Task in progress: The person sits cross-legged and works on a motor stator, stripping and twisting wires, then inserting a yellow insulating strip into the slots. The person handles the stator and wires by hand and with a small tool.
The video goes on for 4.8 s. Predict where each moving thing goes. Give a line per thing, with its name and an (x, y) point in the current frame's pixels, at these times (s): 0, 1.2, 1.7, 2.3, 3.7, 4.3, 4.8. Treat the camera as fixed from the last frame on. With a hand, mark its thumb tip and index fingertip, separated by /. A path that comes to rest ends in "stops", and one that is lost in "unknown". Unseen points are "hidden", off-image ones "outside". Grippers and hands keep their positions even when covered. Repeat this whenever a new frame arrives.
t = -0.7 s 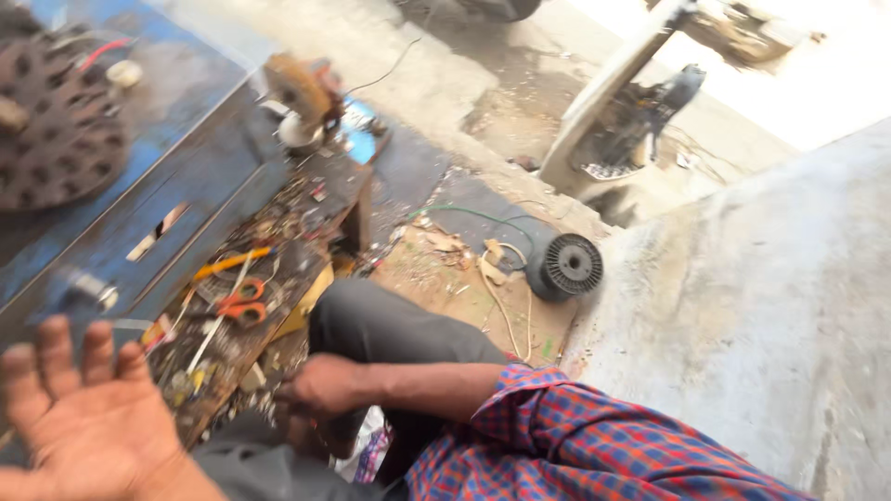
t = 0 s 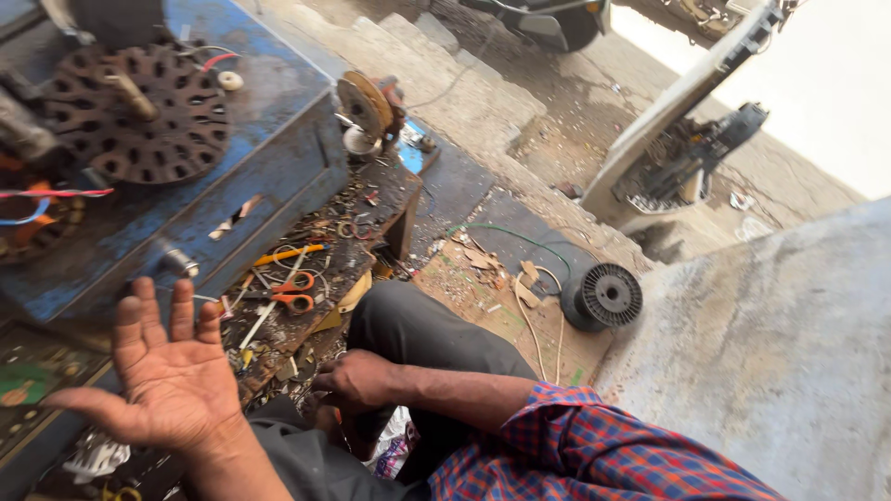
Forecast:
left hand: (68, 412)/(131, 314) (63, 431)/(118, 331) (69, 433)/(127, 337) (81, 424)/(136, 335) (324, 363)/(290, 348) (333, 355)/(298, 331) (333, 356)/(301, 337)
right hand: (327, 406)/(319, 391) (339, 408)/(326, 396) (333, 411)/(320, 401) (341, 410)/(326, 398) (411, 446)/(400, 447) (396, 447)/(388, 442) (397, 443)/(390, 442)

